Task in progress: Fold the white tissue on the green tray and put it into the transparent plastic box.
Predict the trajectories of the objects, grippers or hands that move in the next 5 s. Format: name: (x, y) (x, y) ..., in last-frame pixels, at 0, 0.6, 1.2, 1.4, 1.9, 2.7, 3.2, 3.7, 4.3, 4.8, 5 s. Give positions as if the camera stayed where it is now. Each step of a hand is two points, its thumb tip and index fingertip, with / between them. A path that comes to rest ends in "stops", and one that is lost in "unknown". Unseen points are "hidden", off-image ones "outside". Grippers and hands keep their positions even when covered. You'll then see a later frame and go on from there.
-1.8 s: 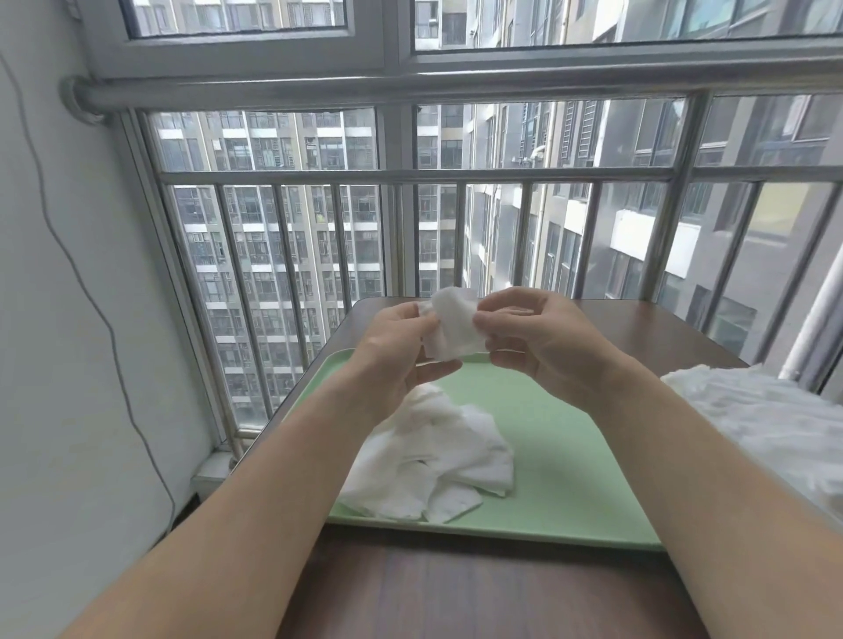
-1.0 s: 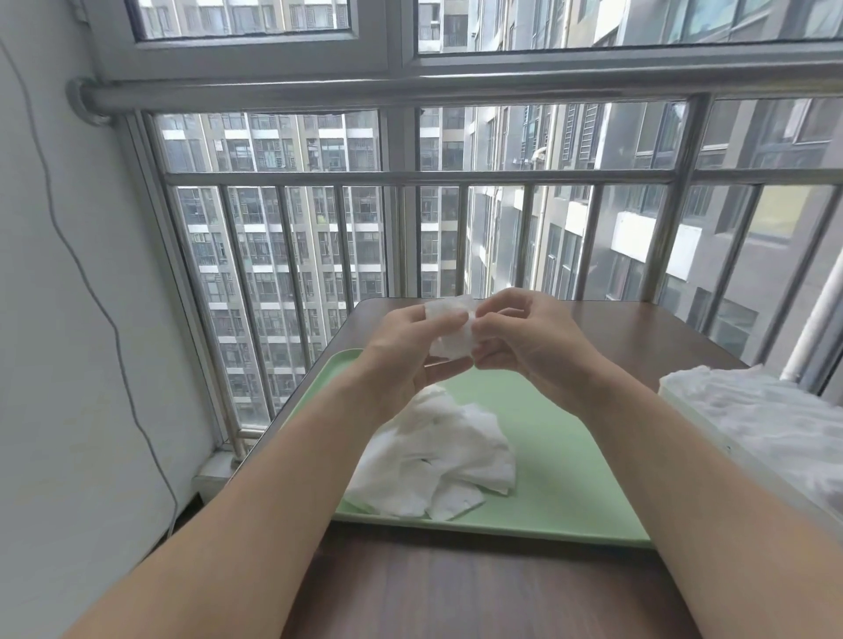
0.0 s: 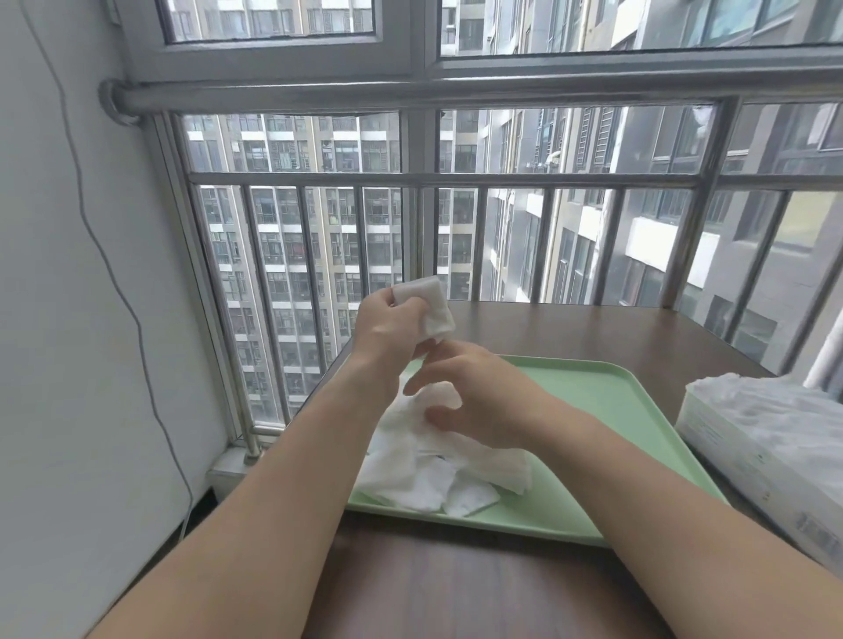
stack of white tissues: (427, 304) (459, 326) (476, 330) (469, 330) (431, 307) (443, 324) (454, 335) (449, 328) (470, 306) (475, 324) (488, 327)
white tissue square: hidden hidden (449, 399) (449, 399) (449, 399) (503, 359) (508, 351) (511, 349) (518, 344) (516, 328) (520, 326)
left hand: (416, 315)/(428, 302) (454, 327)/(464, 314) (447, 286)/(487, 317) (476, 325)/(478, 319) (428, 307)/(431, 295) (441, 330)/(452, 319) (464, 330)/(479, 331) (451, 326)/(468, 316) (473, 282)/(492, 304) (482, 327)/(491, 319) (487, 322)/(503, 322)
right hand: (424, 413)/(403, 395) (481, 310)/(475, 315) (490, 309)/(498, 317) (488, 319)/(500, 331) (456, 402)/(438, 409) (511, 336)/(507, 355) (482, 361)/(492, 328) (476, 349)/(479, 318) (483, 331)/(498, 318) (495, 314)/(498, 299) (500, 312)/(511, 298)

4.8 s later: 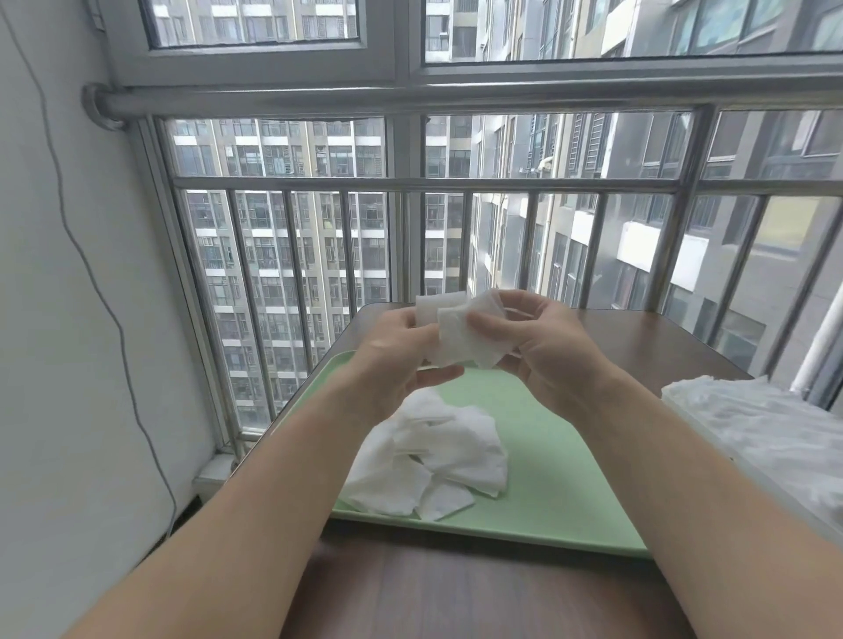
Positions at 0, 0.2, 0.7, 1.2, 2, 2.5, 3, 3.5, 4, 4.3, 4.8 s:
stack of white tissues: (452, 328) (464, 330) (474, 361) (483, 360) (465, 317) (465, 322) (494, 324) (817, 355) outside outside (841, 496)
left hand: (459, 331)/(468, 323) (463, 326)/(479, 326) (457, 357)/(480, 358) (486, 390)/(503, 365) (470, 347)/(479, 320) (454, 314)/(480, 312) (494, 350)/(493, 310) (783, 406)/(734, 383) outside/(788, 370) outside/(761, 377) (799, 490)/(754, 377)
right hand: (470, 318)/(475, 303) (476, 316)/(488, 302) (486, 335)/(472, 294) (481, 333)/(484, 300) (475, 322)/(489, 303) (470, 328)/(491, 308) (486, 324)/(499, 310) (836, 368)/(797, 320) outside outside outside/(821, 475)

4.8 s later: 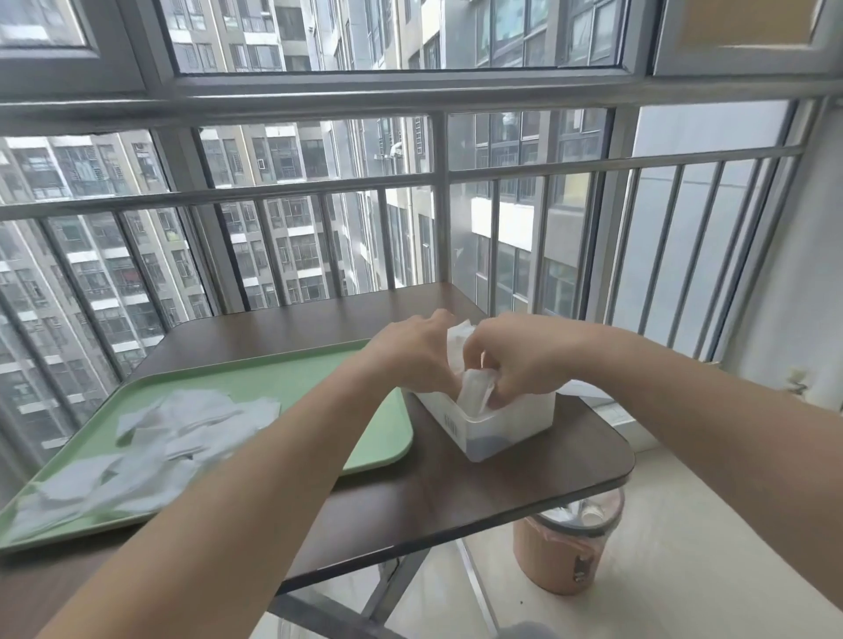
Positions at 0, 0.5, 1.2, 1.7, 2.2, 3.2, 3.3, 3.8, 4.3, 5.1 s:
folded white tissue: hidden hidden (191, 404) (191, 404) (227, 363) (251, 337) (248, 339) (246, 335) (214, 332) (112, 336)
white tissue square: hidden hidden hidden hidden (187, 425) (177, 402) (181, 405) (184, 346) hidden hidden
left hand: (467, 394)/(452, 324) (482, 397)/(449, 333) (153, 380)/(166, 374) (200, 416)/(193, 383) (206, 398)/(196, 387) (203, 357)/(202, 356) (214, 367)/(207, 365) (191, 323)/(193, 323) (218, 349)/(229, 333) (142, 339)/(131, 325)
right hand: (482, 404)/(468, 381) (476, 399)/(465, 392) (241, 370)/(220, 380) (201, 417)/(200, 382) (246, 360)/(242, 355) (276, 336)/(271, 335) (273, 337)/(267, 337) (266, 332)/(262, 330) (221, 337)/(237, 326) (216, 362)/(210, 366)

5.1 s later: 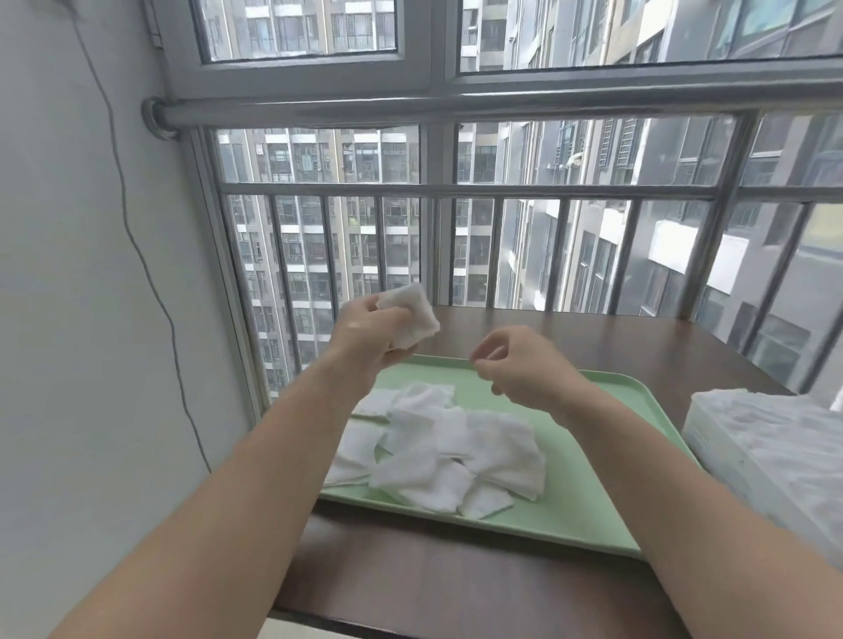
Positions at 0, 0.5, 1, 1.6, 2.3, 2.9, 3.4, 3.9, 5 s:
folded white tissue: (410, 315) (363, 326) (351, 322) (445, 340) (509, 360) (474, 351) (395, 333) (405, 337) (461, 346)
white tissue square: (378, 402) (378, 402) (421, 379) (483, 346) hidden hidden hidden hidden hidden
white tissue square: hidden hidden hidden hidden hidden hidden (414, 407) (450, 381) (469, 339)
left hand: (423, 322)/(415, 306) (370, 330)/(366, 320) (350, 327)/(350, 322) (453, 346)/(448, 328) (507, 341)/(518, 347) (484, 342)/(480, 337) (393, 332)/(391, 324) (401, 338)/(404, 332) (452, 338)/(463, 343)
right hand: (478, 361)/(470, 363) (396, 376)/(402, 368) (362, 404)/(369, 395) (474, 365)/(489, 341) (515, 363)/(523, 323) (478, 346)/(508, 330) (417, 398)/(444, 405) (463, 373)/(464, 367) (480, 340)/(478, 319)

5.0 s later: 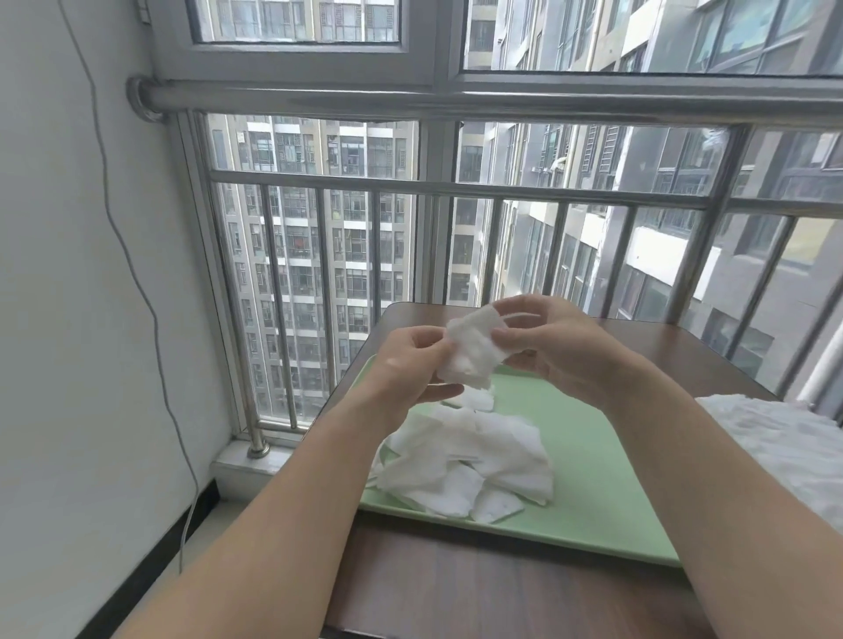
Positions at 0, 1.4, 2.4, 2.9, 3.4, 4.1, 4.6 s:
folded white tissue: (472, 347) (436, 339) (476, 367) (500, 383) (498, 386) (480, 379) (492, 368)
white tissue square: (474, 398) (467, 386) (511, 397) (513, 390) (507, 392) (511, 350) hidden
left hand: (460, 338)/(471, 343) (430, 345)/(427, 331) (476, 368)/(479, 355) (496, 362)/(500, 361) (498, 377)/(501, 369) (497, 368)/(493, 362) (500, 362)/(502, 354)
right hand: (490, 341)/(486, 319) (461, 400)/(475, 384) (511, 413)/(492, 397) (502, 373)/(504, 396) (496, 363)/(505, 399) (516, 357)/(506, 351) (490, 359)/(516, 370)

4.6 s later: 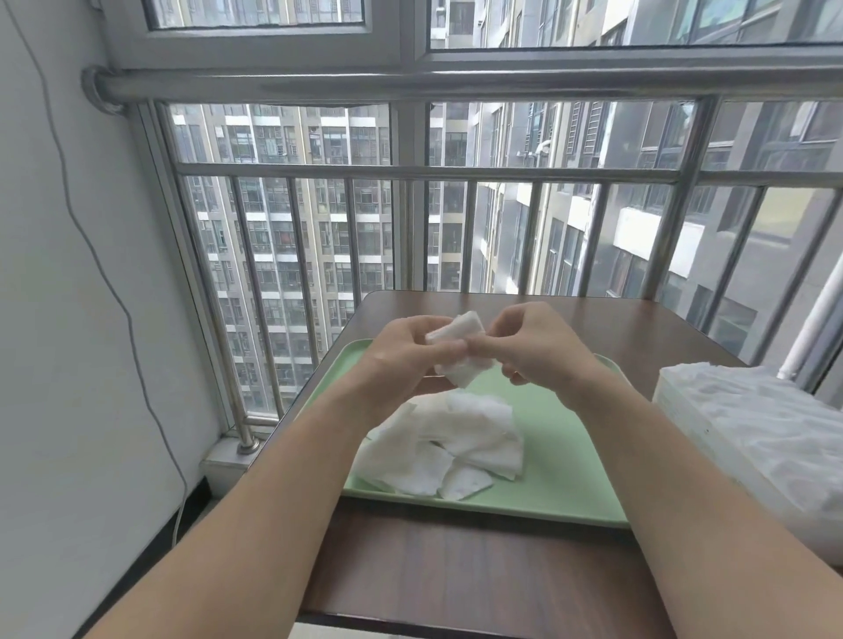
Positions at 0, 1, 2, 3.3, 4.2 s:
folded white tissue: (461, 348) (439, 343) (502, 311) outside (829, 472)
white tissue square: (472, 416) (485, 357) hidden hidden hidden
left hand: (468, 342)/(471, 334) (440, 346)/(441, 325) (505, 327)/(495, 302) outside/(734, 406) (788, 473)/(736, 389)
right hand: (459, 339)/(486, 349) (485, 364)/(481, 354) (497, 313)/(507, 298) outside/(825, 375) (833, 498)/(826, 470)

